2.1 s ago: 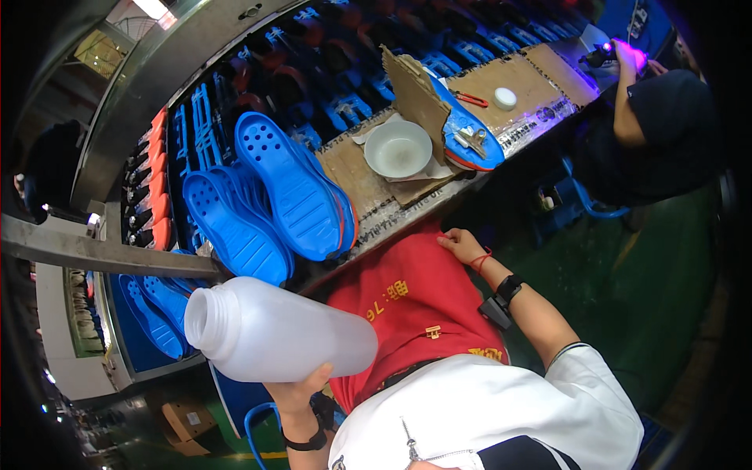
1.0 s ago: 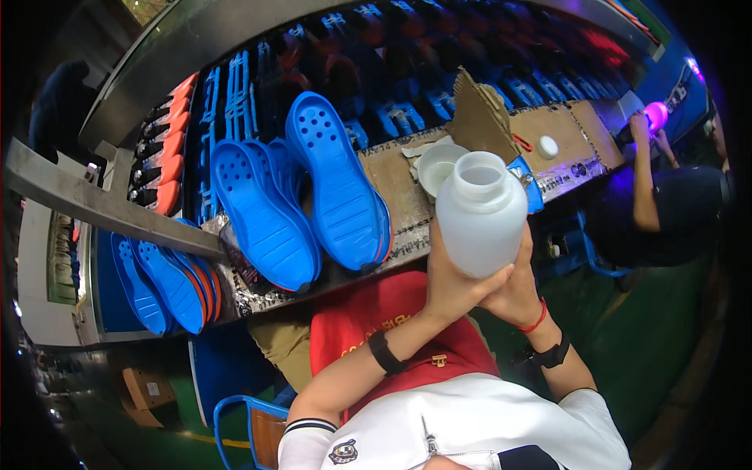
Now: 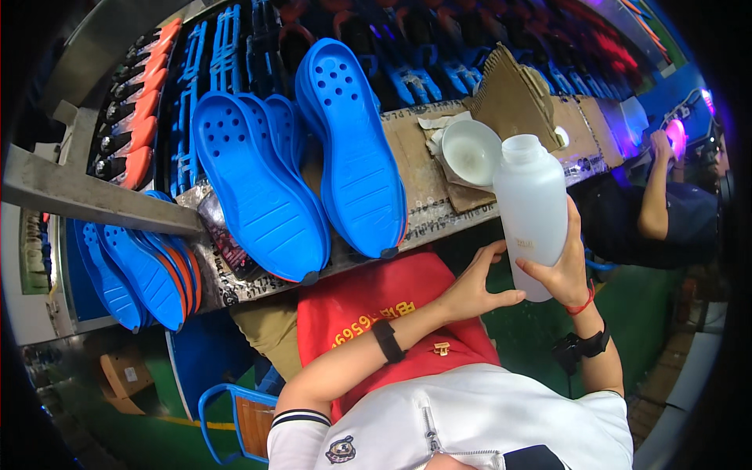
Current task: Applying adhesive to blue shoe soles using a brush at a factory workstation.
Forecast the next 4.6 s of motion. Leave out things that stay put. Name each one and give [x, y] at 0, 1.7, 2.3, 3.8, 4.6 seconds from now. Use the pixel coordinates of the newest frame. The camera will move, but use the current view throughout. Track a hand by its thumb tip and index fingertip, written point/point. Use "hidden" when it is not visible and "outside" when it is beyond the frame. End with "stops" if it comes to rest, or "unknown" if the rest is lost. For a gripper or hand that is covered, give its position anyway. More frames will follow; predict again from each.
left hand: [520, 298]/[504, 236] [498, 300]/[491, 260] [498, 303]/[491, 264] unknown

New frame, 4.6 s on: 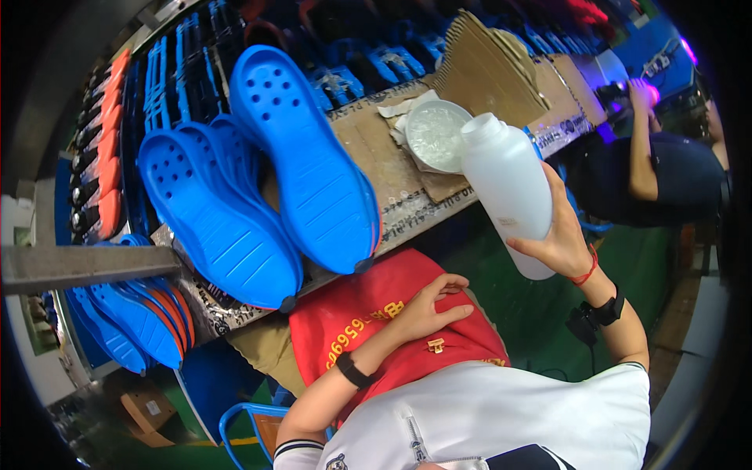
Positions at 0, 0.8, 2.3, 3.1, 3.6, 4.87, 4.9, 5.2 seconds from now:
translucent white plastic bottle: [509, 192] [494, 179] [603, 250] [607, 260] [602, 260] [601, 251] [600, 250] [597, 247]
left hand: [467, 310]/[465, 283] [446, 315]/[446, 286] [414, 329]/[412, 299] unknown
right hand: [516, 240]/[538, 162] [498, 236]/[532, 166] [575, 282]/[623, 254] [580, 286]/[623, 265] [578, 286]/[620, 264] [576, 280]/[620, 255] [575, 280]/[619, 254] [571, 278]/[618, 249]

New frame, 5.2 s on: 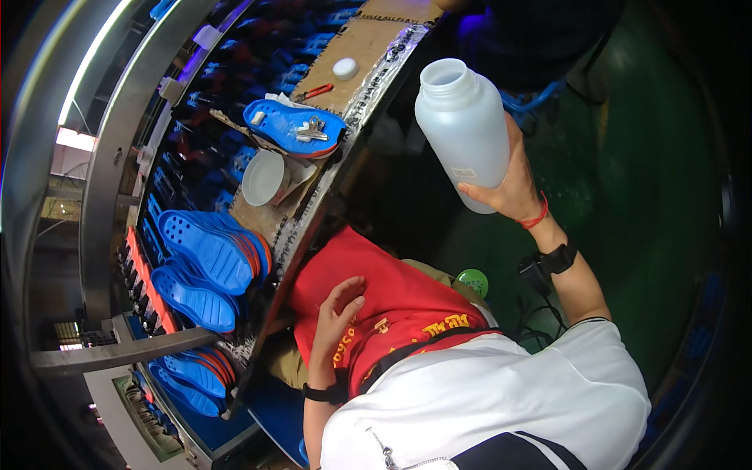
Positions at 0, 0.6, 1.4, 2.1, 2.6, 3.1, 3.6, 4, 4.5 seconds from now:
translucent white plastic bottle: [463, 132] [422, 160] [379, 177] [383, 173] [393, 168] [399, 164] [393, 165] [397, 164] [402, 163]
white bottle cap: [344, 69] [344, 69] [344, 69] [368, 138] [383, 141] [387, 135] [399, 126] [395, 128] [409, 129]
left hand: [360, 300]/[360, 279] [423, 242]/[386, 181] [409, 200]/[350, 163] [405, 199]/[356, 165] [410, 197]/[367, 158] [414, 194]/[375, 156] [410, 190]/[371, 157] [411, 189]/[373, 156] [414, 191]/[379, 157]
right hand: [464, 185]/[497, 108] [436, 212]/[442, 127] [375, 85]/[358, 57] [371, 146]/[344, 135] [405, 141]/[372, 158] [388, 157]/[366, 120] [406, 145]/[378, 113] [390, 147]/[380, 114] [410, 152]/[389, 119]

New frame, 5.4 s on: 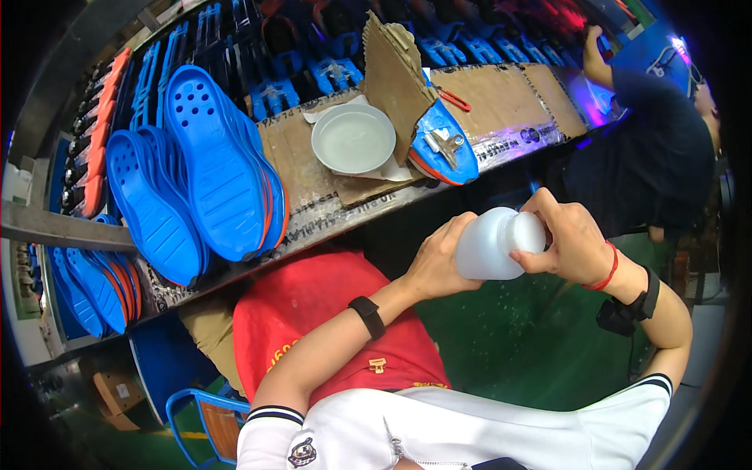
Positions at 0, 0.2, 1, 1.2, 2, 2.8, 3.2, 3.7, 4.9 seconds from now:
left hand: [480, 273]/[479, 217] [470, 280]/[468, 214] [320, 282]/[332, 300] [286, 304]/[296, 317] [299, 296]/[298, 293] outside/[564, 405] unknown
right hand: [513, 259]/[529, 215] [508, 252]/[526, 214] [402, 238]/[407, 222] [386, 235]/[392, 220] [393, 234]/[398, 224] [422, 268]/[419, 264] [361, 265]/[364, 261] [330, 245]/[340, 238] [342, 232]/[340, 222]

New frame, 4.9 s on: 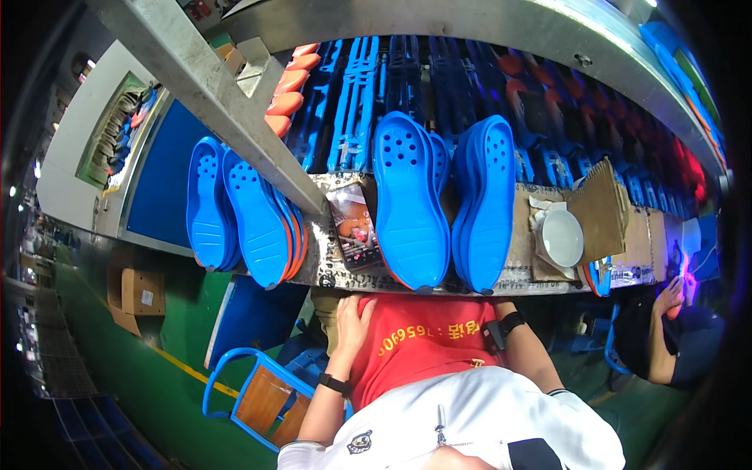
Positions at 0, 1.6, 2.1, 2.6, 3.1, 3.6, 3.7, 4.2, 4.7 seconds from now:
left hand: [373, 302]/[363, 298] [458, 326]/[460, 301] [460, 332]/[462, 304] [465, 331]/[468, 304] [463, 331]/[466, 304] [459, 329]/[461, 302] stops

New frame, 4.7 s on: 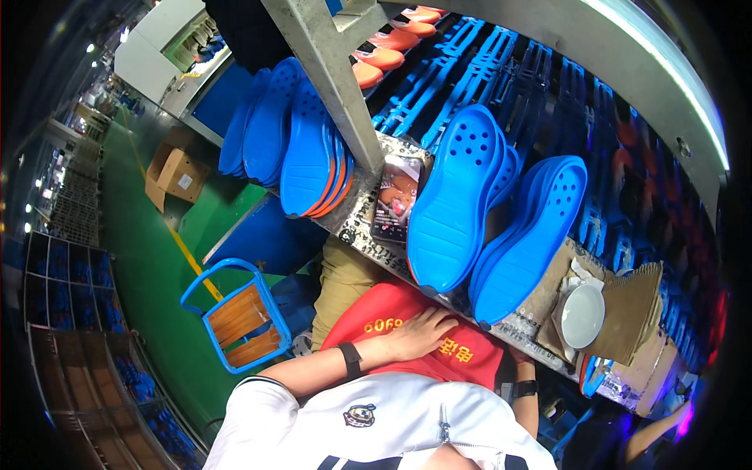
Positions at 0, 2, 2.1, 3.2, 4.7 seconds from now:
blue shoe sole: [533, 241] [533, 241] [533, 241] [535, 240] [551, 206]
metal clip brush with white pad: [602, 371] [602, 371] [602, 371] [602, 371] [571, 309]
left hand: [441, 344]/[456, 322] [438, 359]/[451, 336] [436, 359]/[450, 337] [485, 296]/[494, 266] [520, 304]/[532, 264]

